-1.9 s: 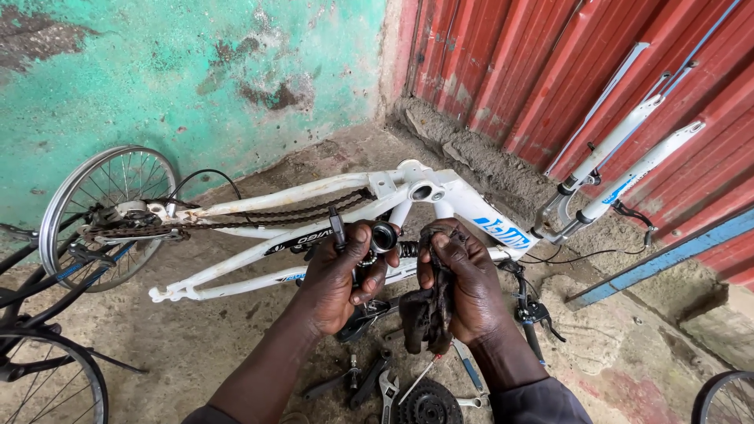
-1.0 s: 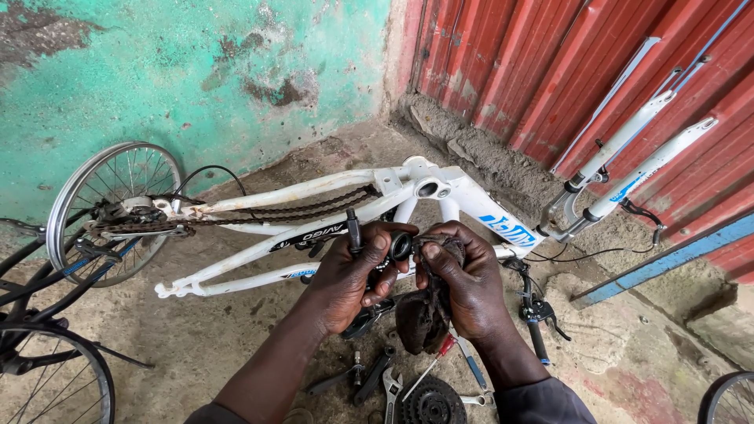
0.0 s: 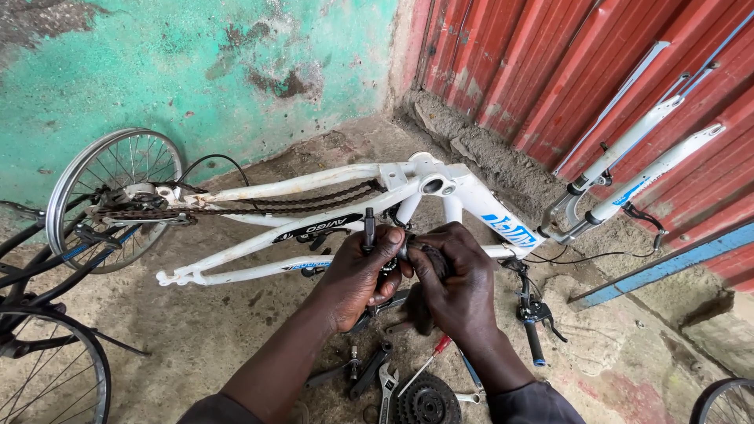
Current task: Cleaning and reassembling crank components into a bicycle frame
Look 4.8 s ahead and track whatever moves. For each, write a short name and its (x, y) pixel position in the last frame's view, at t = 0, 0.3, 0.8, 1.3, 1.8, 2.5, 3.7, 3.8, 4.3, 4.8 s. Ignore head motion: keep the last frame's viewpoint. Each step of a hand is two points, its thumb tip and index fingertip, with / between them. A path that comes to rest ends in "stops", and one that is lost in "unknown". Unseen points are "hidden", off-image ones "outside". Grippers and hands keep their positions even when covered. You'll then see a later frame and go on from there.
dark dirty rag: (423, 294) (428, 276) (417, 328) (441, 267) (440, 295) (436, 278) (424, 313) (425, 310) (415, 344) (435, 286)
bottom bracket spindle with bearings and cups: (373, 245) (366, 237) (386, 248) (367, 240) (373, 241) (373, 240) (367, 247) (370, 247) (375, 238) (394, 237)
left hand: (394, 232)/(406, 249) (391, 233)/(401, 245) (402, 263)/(419, 239) (381, 230)/(402, 233) (386, 223)/(412, 230) (400, 236)/(418, 231) (367, 218)/(383, 189) (370, 220)/(386, 192) (352, 211)/(385, 204) (397, 248)/(405, 238)
right hand: (412, 251)/(412, 246) (403, 259)/(390, 255) (429, 251)/(417, 256) (428, 249)/(411, 236) (463, 237)/(442, 237) (407, 270)/(411, 258) (404, 268)/(407, 252) (402, 270)/(402, 257) (398, 268)/(397, 298) (413, 273)/(419, 285)

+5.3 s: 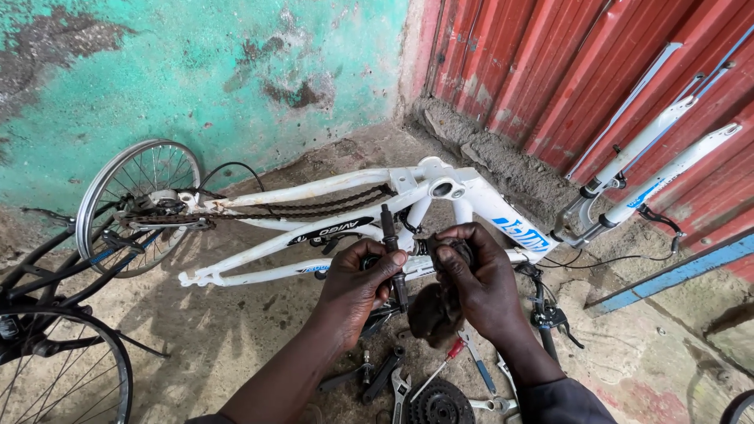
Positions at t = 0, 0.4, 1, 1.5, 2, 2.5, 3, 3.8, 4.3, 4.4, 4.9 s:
dark dirty rag: (437, 304) (431, 310) (441, 301) (464, 382) (471, 406) (452, 413) (453, 410) (462, 401) (505, 350) (508, 344) (539, 326)
bottom bracket spindle with bearings and cups: (394, 256) (408, 286) (418, 294) (439, 300) (464, 311) (384, 379) (346, 411) (338, 406) (360, 399) stops
black crankset with chainrings: (441, 408) (441, 408) (441, 408) (441, 408) (441, 408) (441, 408) (441, 408) (441, 408) (441, 408) (459, 406) (517, 402)
left hand: (395, 255)/(393, 265) (416, 284)/(407, 282) (416, 302)/(402, 307) (427, 286)/(429, 292) (445, 293)/(447, 300) (384, 361)/(377, 380) outside (362, 407)/(360, 403) outside outside outside
right hand: (444, 248)/(437, 239) (418, 267)/(412, 249) (419, 262)/(435, 228) (460, 352)/(457, 351) (472, 390)/(461, 390) (460, 409)/(454, 413) (479, 399)/(472, 405) (478, 377)/(477, 379) (510, 324)/(510, 327) (515, 314)/(514, 316) (549, 271)/(546, 276)

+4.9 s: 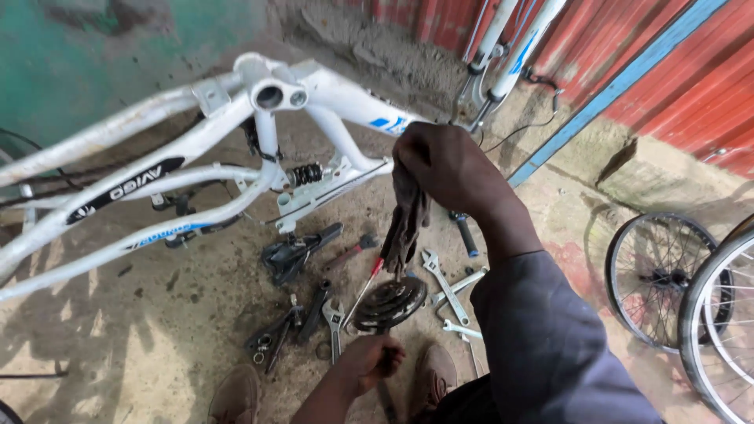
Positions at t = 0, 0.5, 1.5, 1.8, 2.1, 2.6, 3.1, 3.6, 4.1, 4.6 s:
dark dirty rag: (405, 218) (397, 168) (265, 94) (217, 102) (218, 118) (231, 156) (187, 132) (184, 149) (172, 143) (220, 184)
black crankset with chainrings: (390, 304) (184, 179) (77, 130) (98, 143) (101, 148) (65, 117) (88, 114) (15, 89) (39, 93) outside
left hand: (393, 345)/(398, 353) (277, 294)/(269, 278) (238, 236)/(240, 245) (248, 235)/(254, 242) (249, 237)/(241, 266) (216, 205)/(210, 238) (229, 212)/(232, 230) (194, 198)/(187, 240) (213, 207)/(215, 209) (172, 209)/(164, 195)
right hand: (403, 154)/(404, 160) (465, 72)/(414, 70) (255, 111)/(270, 117) (230, 130)/(202, 116) (244, 129)/(209, 113) (240, 168)/(236, 169) (200, 169)/(179, 154) (203, 176)/(180, 153) (192, 169)/(151, 133) (229, 184)/(219, 176)

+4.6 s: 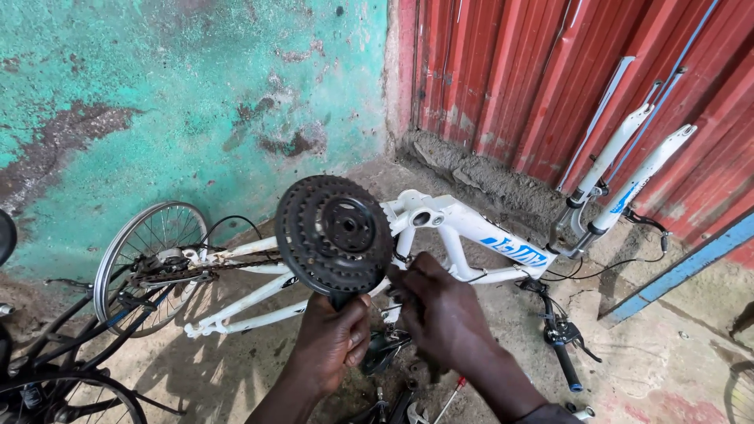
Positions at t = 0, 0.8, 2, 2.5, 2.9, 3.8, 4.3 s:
dark dirty rag: (404, 294) (420, 255) (422, 263) (407, 277) (465, 324) (501, 289) (613, 260)
black crankset with chainrings: (336, 234) (374, 243) (381, 248) (379, 249) (405, 273) (425, 260) (424, 277)
left hand: (369, 307)/(365, 295) (390, 322)/(392, 301) (401, 335)/(401, 305) (397, 338)/(397, 319) (407, 350)/(416, 336) (373, 323)/(369, 281) (372, 335)/(370, 290)
right hand: (411, 296)/(403, 289) (425, 269)/(416, 247) (434, 281)/(420, 272) (419, 301)/(398, 267) (458, 266)/(445, 250) (524, 233)/(508, 217) (696, 204)/(696, 185)

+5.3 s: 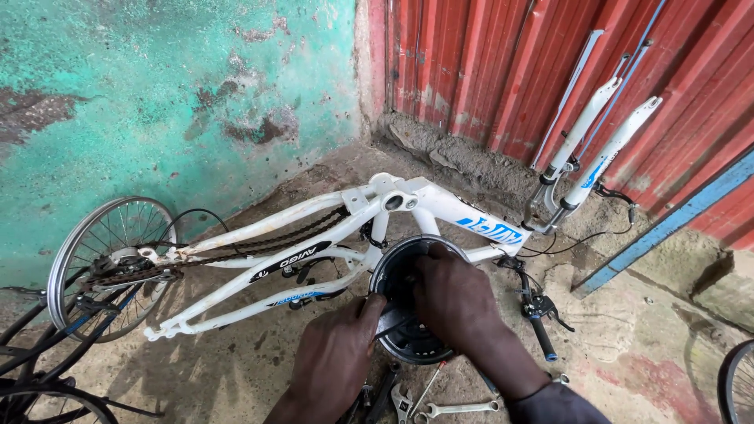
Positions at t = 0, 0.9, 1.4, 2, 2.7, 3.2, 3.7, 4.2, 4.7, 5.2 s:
dark dirty rag: hidden (470, 366) (452, 375) (465, 384) stops
black crankset with chainrings: (412, 300) (385, 337) (409, 391) (419, 401) stops
left hand: (357, 340)/(377, 299) (338, 354)/(346, 316) (397, 419)/(382, 405) outside (376, 369)/(377, 372) (354, 219)/(339, 204) (318, 247)/(284, 246) (359, 248)/(341, 221) (560, 396)/(550, 366) outside
right hand: (421, 280)/(422, 274) (457, 310)/(455, 297) (466, 357)/(468, 350) (472, 336)/(474, 318) (468, 332)/(474, 312) (462, 249)/(471, 237) (455, 267)/(465, 254) (497, 248)/(485, 227) (559, 423)/(557, 423) outside

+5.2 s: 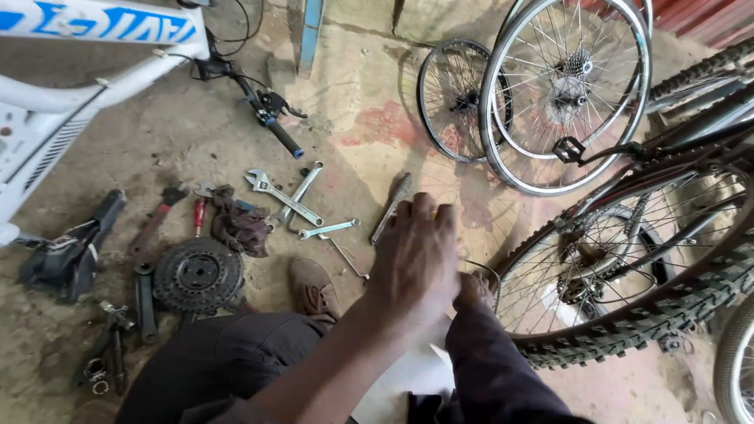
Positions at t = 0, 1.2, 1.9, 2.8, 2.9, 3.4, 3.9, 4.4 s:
left hand: (444, 250)/(444, 229) (392, 230)/(387, 214) outside (67, 339)/(82, 348) (95, 357)/(110, 358) (119, 361)/(112, 366) (143, 352)/(117, 352) outside
right hand: (457, 301)/(457, 279) (441, 304)/(449, 293) (241, 137)/(218, 123) outside outside outside outside outside

